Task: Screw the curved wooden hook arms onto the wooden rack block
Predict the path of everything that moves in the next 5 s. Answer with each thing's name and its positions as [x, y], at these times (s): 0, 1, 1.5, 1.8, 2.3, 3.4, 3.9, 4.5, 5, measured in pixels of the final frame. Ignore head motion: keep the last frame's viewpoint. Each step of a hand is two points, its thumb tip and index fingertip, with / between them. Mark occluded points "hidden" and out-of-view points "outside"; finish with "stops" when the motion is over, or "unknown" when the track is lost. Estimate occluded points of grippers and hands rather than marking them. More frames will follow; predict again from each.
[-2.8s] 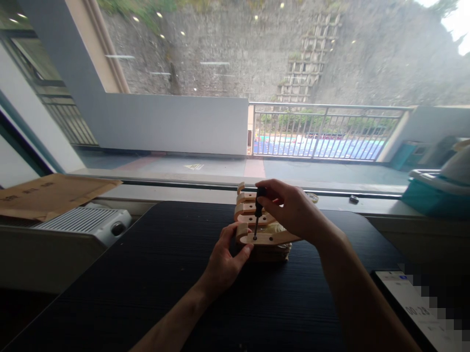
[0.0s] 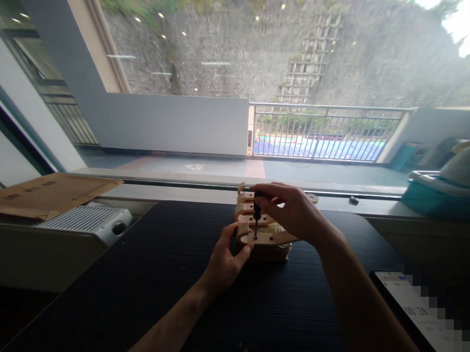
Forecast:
right hand: [259, 200]/[247, 189] [254, 208]/[254, 209] [256, 210]/[250, 213] [257, 208]/[260, 209] [262, 213]/[261, 216] [254, 208]/[254, 210] [255, 206]/[257, 210] stops

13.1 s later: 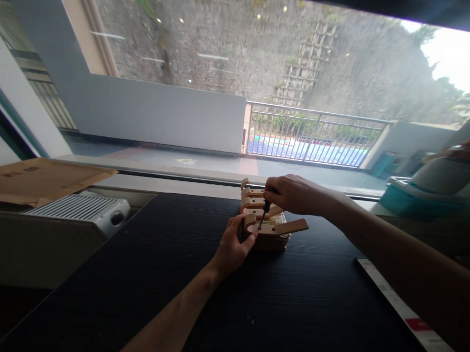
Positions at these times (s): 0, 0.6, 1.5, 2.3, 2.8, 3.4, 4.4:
right hand: [263, 195]/[271, 201] [261, 196]/[269, 202] [263, 199]/[266, 199] [266, 198]/[263, 198] [261, 196]/[267, 198] [259, 193]/[262, 197] [274, 192]/[260, 188]

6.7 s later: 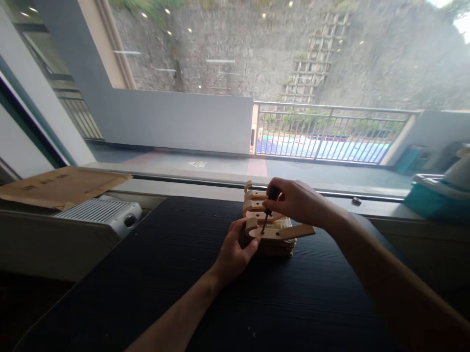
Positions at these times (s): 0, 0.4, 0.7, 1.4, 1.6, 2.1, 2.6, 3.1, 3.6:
right hand: [263, 205]/[269, 202] [265, 212]/[269, 217] [266, 214]/[266, 214] [273, 214]/[272, 214] [265, 213]/[271, 214] [268, 212]/[270, 214] [266, 214]/[270, 212] [263, 209]/[270, 206] [262, 207]/[270, 210]

